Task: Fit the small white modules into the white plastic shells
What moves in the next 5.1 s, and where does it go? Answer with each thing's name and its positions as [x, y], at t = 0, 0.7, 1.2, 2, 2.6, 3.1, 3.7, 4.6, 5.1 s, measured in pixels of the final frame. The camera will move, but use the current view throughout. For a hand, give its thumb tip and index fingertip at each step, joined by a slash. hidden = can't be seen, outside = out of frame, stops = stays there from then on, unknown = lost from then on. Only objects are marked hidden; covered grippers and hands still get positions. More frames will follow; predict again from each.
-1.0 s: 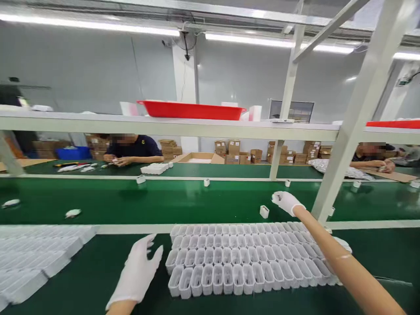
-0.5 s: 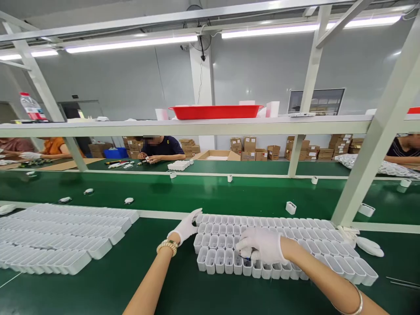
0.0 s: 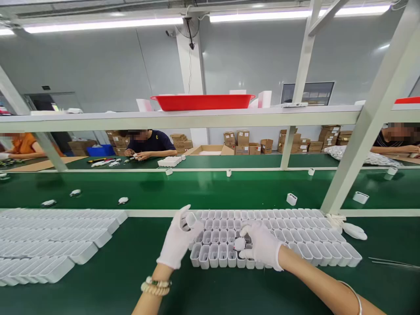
white plastic shell: [191, 221] [222, 252] [222, 253] [226, 258] [235, 264] [243, 216] [253, 207] [264, 198] [264, 198]
white plastic shell: hidden hidden hidden hidden hidden [190, 227] [189, 238] [178, 223] [191, 230]
small white module: [240, 244] [234, 251] [234, 251] [233, 257] [238, 259] hidden hidden hidden hidden
small white module: [123, 200] [123, 200] [123, 200] [123, 200] [123, 200] [123, 200] [123, 200] [164, 200] [123, 213]
left hand: [201, 223]/[190, 207] [219, 256]/[225, 239] [220, 256]/[226, 241] [227, 264]/[229, 246] [237, 275]/[236, 253] [194, 237]/[197, 228] [191, 244]/[193, 242] [183, 226]/[177, 212] [192, 237]/[192, 219]
right hand: [237, 256]/[239, 243] [236, 259]/[229, 241] [238, 259]/[236, 258] [233, 280]/[228, 236] [226, 276]/[226, 233] [231, 216]/[232, 215] [239, 197]/[243, 195] [189, 199]/[191, 199] [208, 226]/[208, 212]

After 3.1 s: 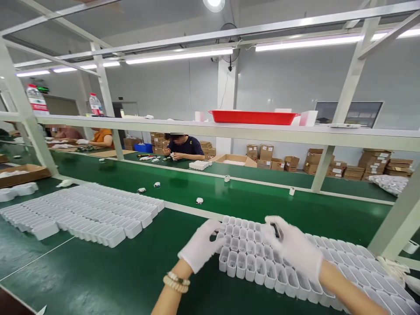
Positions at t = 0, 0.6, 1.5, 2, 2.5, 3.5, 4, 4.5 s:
white plastic shell: [276, 232] [285, 226] [295, 219] stops
white plastic shell: [221, 230] [218, 241] [210, 224] [226, 232] [232, 240] [234, 245] [241, 247] [245, 254]
small white module: [199, 200] [199, 200] [212, 200] [246, 204] [259, 222] [260, 230] [278, 230] [270, 239]
left hand: [225, 242]/[227, 233] [219, 248]/[220, 246] [214, 228]/[209, 213] [224, 240]/[226, 222] [229, 248]/[233, 229] [231, 254]/[234, 235] [236, 255]/[236, 236] [240, 264]/[237, 242]
right hand: [265, 229]/[264, 229] [266, 212]/[269, 211] [216, 204]/[218, 204] [244, 232]/[242, 220] [249, 249]/[242, 238] [250, 257]/[242, 245] [246, 248]/[240, 225] [243, 259]/[232, 234]

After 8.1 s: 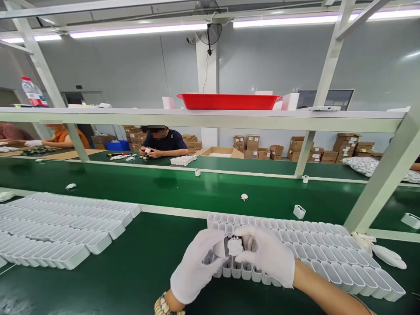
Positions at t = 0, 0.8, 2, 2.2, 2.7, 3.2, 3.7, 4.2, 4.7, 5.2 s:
white plastic shell: [221, 247] [224, 251] [251, 255] [250, 230] [305, 204] stops
white plastic shell: hidden hidden hidden hidden [208, 219] [202, 216] [232, 243] [245, 259] [243, 262] [244, 266]
small white module: [235, 247] [234, 251] [234, 254] [226, 230] hidden hidden hidden hidden hidden hidden
small white module: [244, 197] [244, 197] [244, 197] [244, 197] [244, 197] [310, 202] [318, 209] [278, 251] [267, 255] [266, 258]
left hand: [219, 250]/[225, 236] [223, 253]/[228, 240] [232, 267]/[230, 249] [220, 240]/[211, 222] [210, 232]/[209, 212] [212, 219]/[205, 214] [237, 249]/[233, 233] [244, 265]/[247, 244] [244, 268]/[249, 247] [245, 270]/[250, 250]
right hand: [236, 259]/[231, 240] [236, 261]/[235, 260] [228, 275]/[219, 236] [223, 234]/[221, 229] [259, 199]/[260, 197] [293, 205]/[293, 203] [284, 213]/[279, 201] [262, 260]/[254, 239] [261, 272]/[252, 260] [261, 276]/[260, 270]

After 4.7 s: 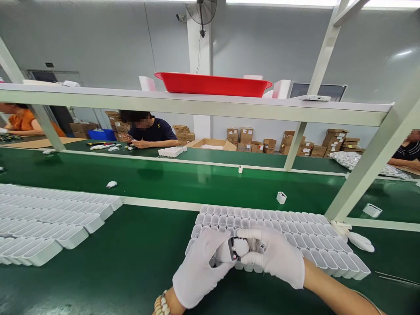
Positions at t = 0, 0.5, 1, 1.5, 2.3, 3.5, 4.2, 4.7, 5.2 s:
white plastic shell: [226, 251] [226, 254] [227, 256] [231, 258] [229, 256] [228, 259] [241, 269] [252, 269] [266, 278]
small white module: [240, 247] [240, 250] [240, 252] [241, 255] [244, 254] [240, 257] [247, 265] [245, 267] hidden
left hand: [227, 257]/[232, 237] [228, 259]/[233, 239] [229, 260]/[235, 240] [228, 262]/[236, 243] [227, 259]/[230, 241] [229, 262]/[236, 244] [237, 280]/[238, 254] [242, 280]/[239, 255] [245, 286]/[249, 264]
right hand: [241, 260]/[234, 249] [242, 264]/[241, 258] [240, 268]/[234, 256] [240, 273]/[236, 263] [241, 269]/[238, 262] [240, 272]/[235, 264] [250, 305]/[218, 235] [237, 305]/[219, 247] [235, 302]/[223, 263]

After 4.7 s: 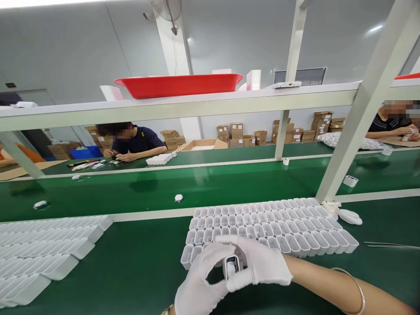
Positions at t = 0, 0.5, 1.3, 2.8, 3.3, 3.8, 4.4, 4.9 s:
white plastic shell: [231, 269] [240, 277] [229, 248] hidden hidden [334, 189] stops
white plastic shell: hidden hidden hidden [182, 255] [194, 248] [207, 241] stops
small white module: [178, 198] [178, 198] [178, 198] [178, 198] hidden hidden [221, 239] [222, 238]
left hand: [237, 276]/[233, 252] [241, 281]/[242, 259] [228, 256]/[225, 233] [183, 263]/[179, 262] unknown
right hand: [227, 304]/[210, 249] [225, 301]/[214, 264] [232, 230]/[229, 257] unknown

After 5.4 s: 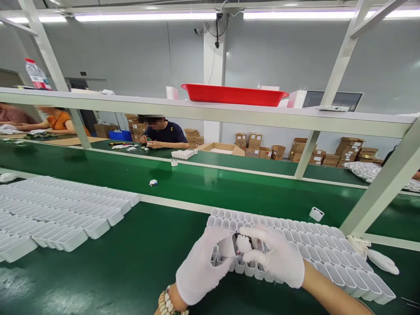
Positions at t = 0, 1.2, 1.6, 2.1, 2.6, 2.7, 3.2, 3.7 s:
white plastic shell: [228, 246] [227, 246] [228, 246] [228, 248] [229, 251] [229, 251] [237, 255] [245, 265]
small white module: [243, 244] [244, 243] [244, 246] [244, 248] [244, 250] [244, 250] [243, 255] [242, 263]
left hand: [226, 256]/[228, 233] [224, 254]/[229, 233] [224, 254]/[232, 236] [222, 252]/[232, 235] [223, 257]/[230, 240] [224, 258]/[230, 241] [231, 261]/[233, 244] [233, 272]/[233, 248]
right hand: [243, 255]/[243, 252] [244, 254]/[236, 239] [241, 260]/[239, 248] [237, 262]/[244, 259] [236, 270]/[240, 261] [238, 274]/[237, 256] [244, 254]/[235, 232] [237, 264]/[224, 234]

